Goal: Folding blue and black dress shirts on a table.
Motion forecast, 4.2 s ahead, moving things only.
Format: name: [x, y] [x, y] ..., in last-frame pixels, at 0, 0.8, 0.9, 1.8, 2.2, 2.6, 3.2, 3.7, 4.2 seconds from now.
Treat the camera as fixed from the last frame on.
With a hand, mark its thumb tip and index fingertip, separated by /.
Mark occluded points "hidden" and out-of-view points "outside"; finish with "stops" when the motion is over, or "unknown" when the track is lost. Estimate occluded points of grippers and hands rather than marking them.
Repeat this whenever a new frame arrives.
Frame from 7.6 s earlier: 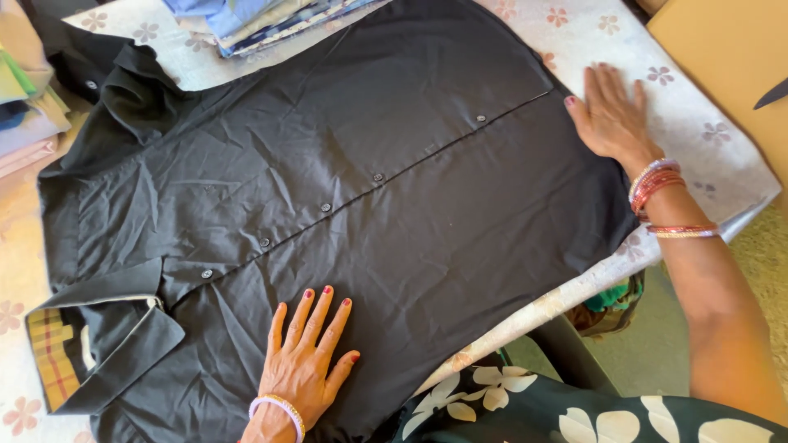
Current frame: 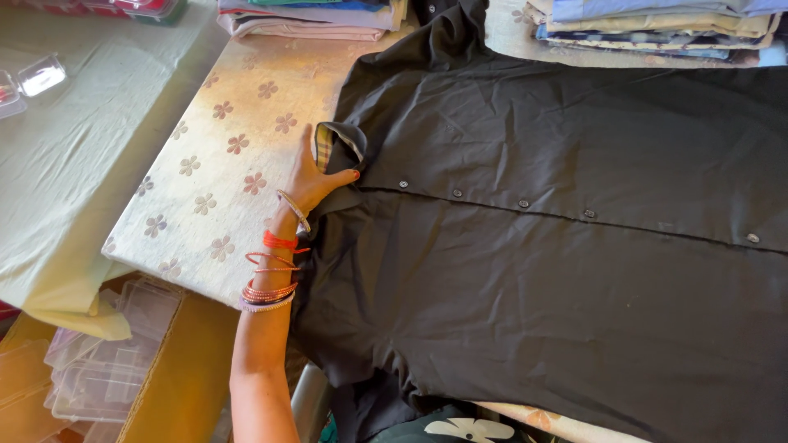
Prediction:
black dress shirt: [548, 219] [544, 214] [547, 236] [491, 88] outside [620, 98] [610, 108] [614, 142] [620, 80]
left hand: [352, 172]/[299, 125] [321, 170]/[320, 143] [311, 184]/[317, 155] [184, 2]/outside outside [374, 111]/[382, 94] [393, 136]/[400, 115] [412, 140]/[418, 125] [417, 21]/outside
right hand: [752, 205]/[761, 220] outside outside outside outside outside outside outside outside

